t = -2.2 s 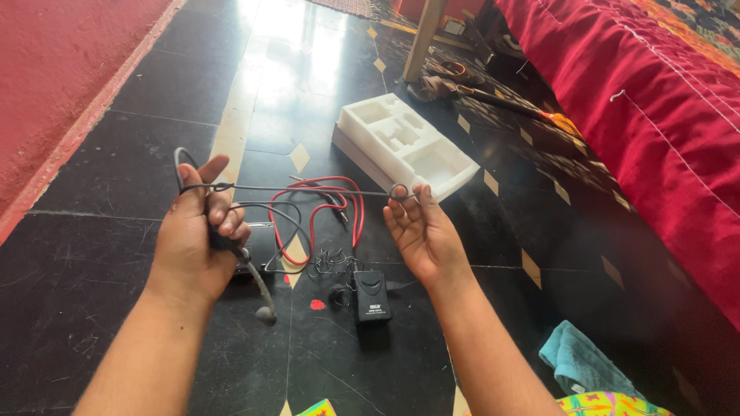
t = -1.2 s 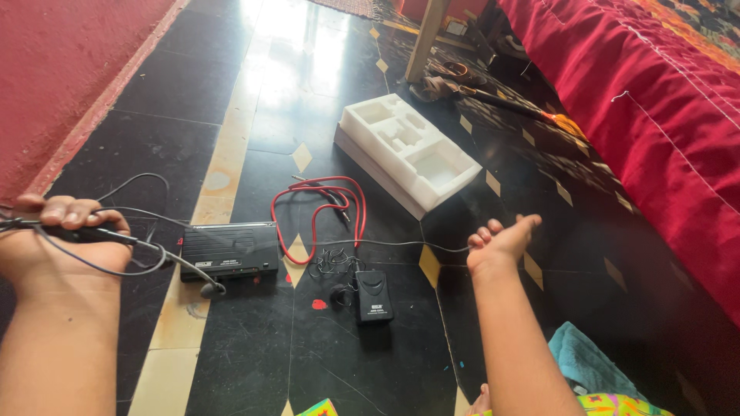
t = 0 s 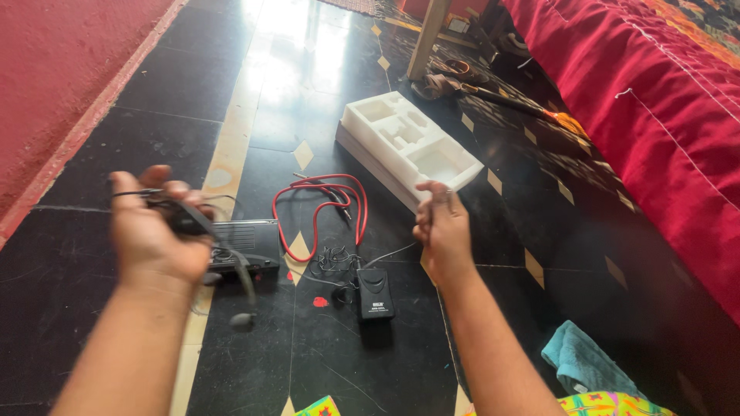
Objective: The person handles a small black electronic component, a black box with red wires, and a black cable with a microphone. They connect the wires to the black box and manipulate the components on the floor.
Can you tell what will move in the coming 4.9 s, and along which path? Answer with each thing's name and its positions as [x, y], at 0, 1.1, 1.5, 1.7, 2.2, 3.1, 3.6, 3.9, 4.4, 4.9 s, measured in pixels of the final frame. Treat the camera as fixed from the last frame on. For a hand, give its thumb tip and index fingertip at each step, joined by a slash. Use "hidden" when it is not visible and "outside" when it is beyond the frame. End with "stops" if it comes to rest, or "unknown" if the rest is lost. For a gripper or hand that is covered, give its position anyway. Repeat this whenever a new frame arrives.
black headset microphone with cable: [183, 218] [272, 241] [257, 228] [236, 222] [199, 226] [303, 233] [322, 237] [331, 270] [308, 270] [384, 249]
left hand: [109, 178]/[162, 174] [225, 186]/[266, 189] [187, 188]/[233, 180] [160, 192]/[205, 178] [132, 213]/[160, 202] [287, 207]/[323, 208] [306, 220]/[335, 217] [303, 221]/[320, 210] [229, 202]/[255, 190] [252, 188]/[275, 175]
right hand: [439, 185]/[419, 188] [390, 203]/[368, 208] [326, 272]/[312, 255] [305, 328]/[302, 322] [343, 232]/[332, 223] [323, 257]/[315, 226] [333, 238]/[347, 199] [331, 250]/[306, 220] [287, 288]/[284, 229] [374, 205]/[366, 192]

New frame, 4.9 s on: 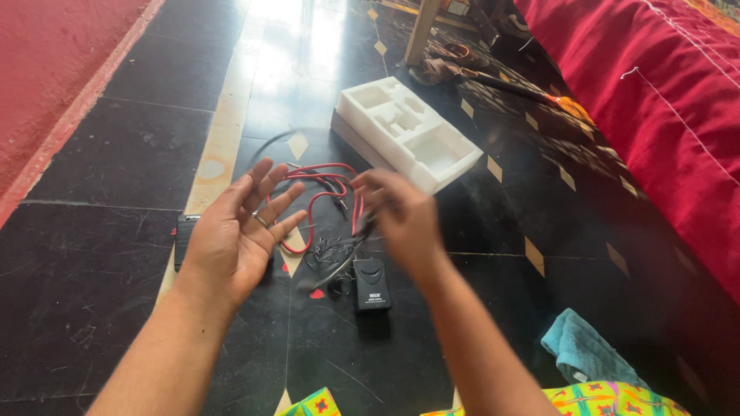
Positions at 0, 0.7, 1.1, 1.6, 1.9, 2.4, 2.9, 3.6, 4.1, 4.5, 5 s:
black headset microphone with cable: [361, 231] [457, 221] [424, 256] [422, 249] [415, 253] stops
black receiver box with antenna: [185, 239] [185, 239] [185, 239] [185, 239] [185, 239] [223, 237] [227, 233] [230, 235] [282, 238] [275, 267] [270, 294]
left hand: [243, 178]/[267, 165] [220, 211]/[225, 198] [210, 204]/[212, 189] [177, 203]/[178, 192] [199, 229]/[157, 227] [245, 262]/[221, 232] [251, 259]/[221, 229] [209, 232]/[179, 240] [246, 211]/[237, 212] [240, 232]/[240, 236] [236, 259]/[215, 271]
right hand: [368, 195]/[360, 182] [502, 227]/[495, 223] [459, 260]/[456, 253] [441, 254]/[467, 257] [417, 255]/[433, 245] [389, 239]/[391, 232] [374, 243]/[372, 238] [367, 234]/[364, 232] [330, 230]/[324, 207] [323, 257]/[317, 245] [308, 287]/[310, 269]

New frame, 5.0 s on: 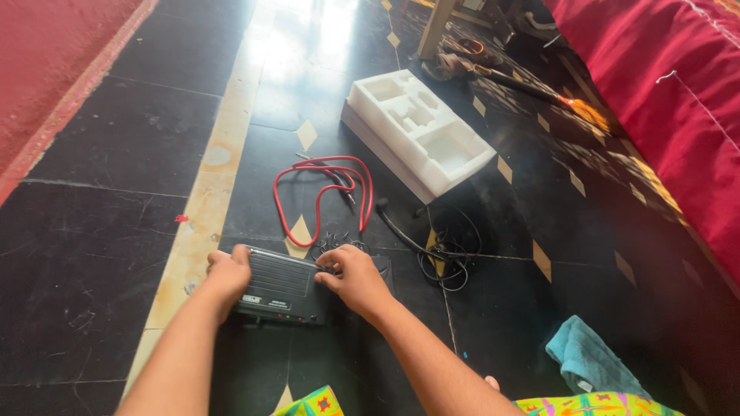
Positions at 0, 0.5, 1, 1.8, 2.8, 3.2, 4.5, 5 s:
black receiver box with antenna: [280, 287] [286, 290] [288, 291] [281, 299] [292, 300] [290, 302] [246, 288] [284, 295]
left hand: [241, 250]/[219, 262] [271, 300]/[271, 267] [282, 289]/[279, 274] [282, 288]/[279, 284] [293, 294]/[293, 280] [289, 299]/[292, 289] [290, 289]/[285, 295] [285, 287]/[279, 292]
right hand: [316, 280]/[318, 262] [315, 284]/[326, 258] [322, 273]/[333, 254] [268, 280]/[263, 246] [250, 260]/[234, 248] [255, 262]/[240, 256] [272, 251]/[259, 213] [320, 280]/[328, 251]

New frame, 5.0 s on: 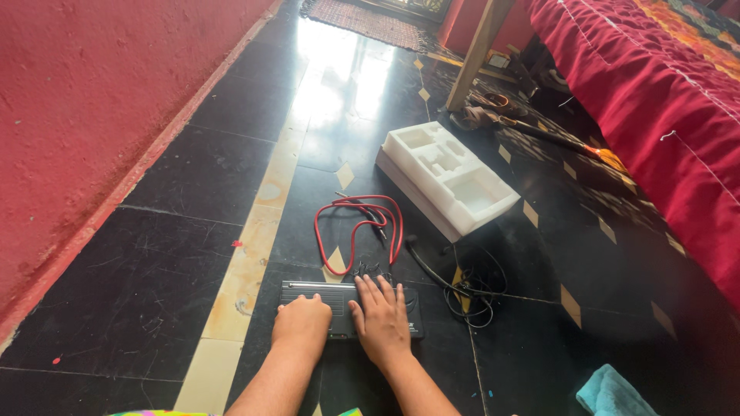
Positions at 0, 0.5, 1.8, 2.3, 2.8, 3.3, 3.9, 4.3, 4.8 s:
left hand: [318, 307]/[312, 312] [317, 303]/[310, 312] [315, 308]/[311, 315] [330, 299]/[326, 293] [318, 305]/[319, 305] [318, 298]/[310, 311] [318, 299]/[310, 310] [319, 298]/[311, 312] [322, 305]/[316, 307]
right hand: [351, 302]/[359, 275] [353, 299]/[365, 284] [309, 290]/[288, 281] [287, 289]/[297, 232] [304, 276]/[308, 237] [339, 300]/[358, 272] [342, 299]/[365, 274] [336, 281]/[353, 251] [293, 289]/[290, 256]

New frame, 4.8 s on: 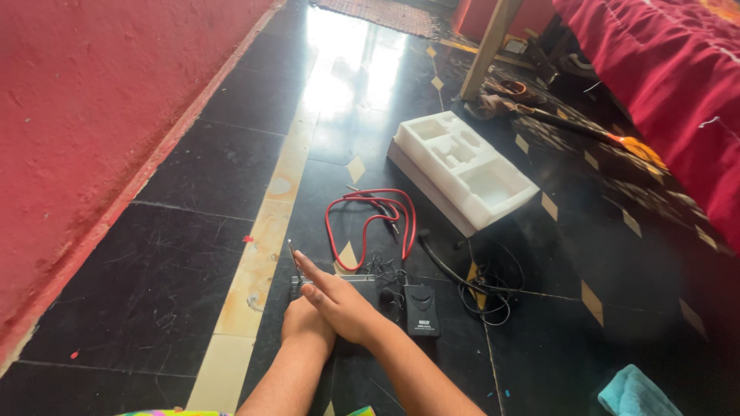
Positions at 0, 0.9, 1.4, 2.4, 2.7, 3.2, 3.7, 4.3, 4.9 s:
red audio cable: [371, 220] [371, 220] [368, 222] [384, 225] [369, 239] [393, 271] [411, 332] [374, 270] [368, 263]
left hand: [331, 301]/[325, 303] [328, 299]/[320, 308] [328, 300]/[321, 308] [378, 270]/[325, 217] [350, 240]/[335, 207] [404, 272]/[397, 272] [384, 350]/[354, 357] [321, 213]/[350, 219] [287, 263]/[264, 258]
right hand: [301, 286]/[297, 252] [361, 275]/[353, 259] [361, 274]/[356, 272] [429, 215]/[419, 210] [405, 256]/[393, 262] [406, 236]/[398, 213] [558, 217]/[572, 207] [392, 250]/[376, 242] [382, 265]/[382, 264]

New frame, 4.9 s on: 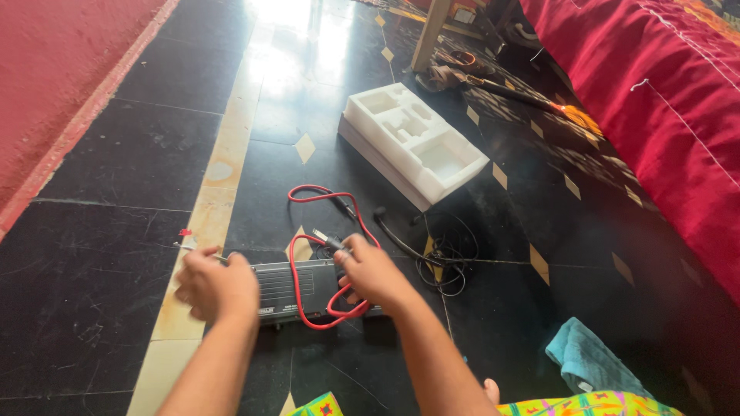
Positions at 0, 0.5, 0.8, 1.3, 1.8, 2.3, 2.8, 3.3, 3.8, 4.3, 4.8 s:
black receiver box with antenna: [293, 291] [291, 289] [294, 284] [292, 289] [292, 288] [291, 288] [271, 231] [275, 232] [278, 231] [278, 235] [287, 238]
red audio cable: [320, 253] [323, 251] [325, 245] [322, 253] [321, 252] [324, 250] [360, 269] [335, 249] [336, 249] [335, 248] [339, 253]
left hand: [238, 257]/[212, 253] [264, 255]/[257, 264] [249, 239]/[267, 237] [266, 247]/[268, 257] [265, 249]/[267, 252] [272, 248]/[241, 248] [273, 249]/[243, 205] [263, 256]/[251, 221] [264, 256]/[252, 224] [262, 260]/[253, 229] [266, 263]/[266, 237]
right hand: [339, 253]/[339, 252] [329, 258]/[332, 260] [334, 253]/[332, 258] [326, 260]/[324, 264] [329, 259]/[325, 263] [343, 246]/[344, 242] [487, 170]/[496, 143] [342, 227]/[345, 213] [347, 235]/[344, 214] [353, 228]/[349, 211] [353, 232]/[348, 220]

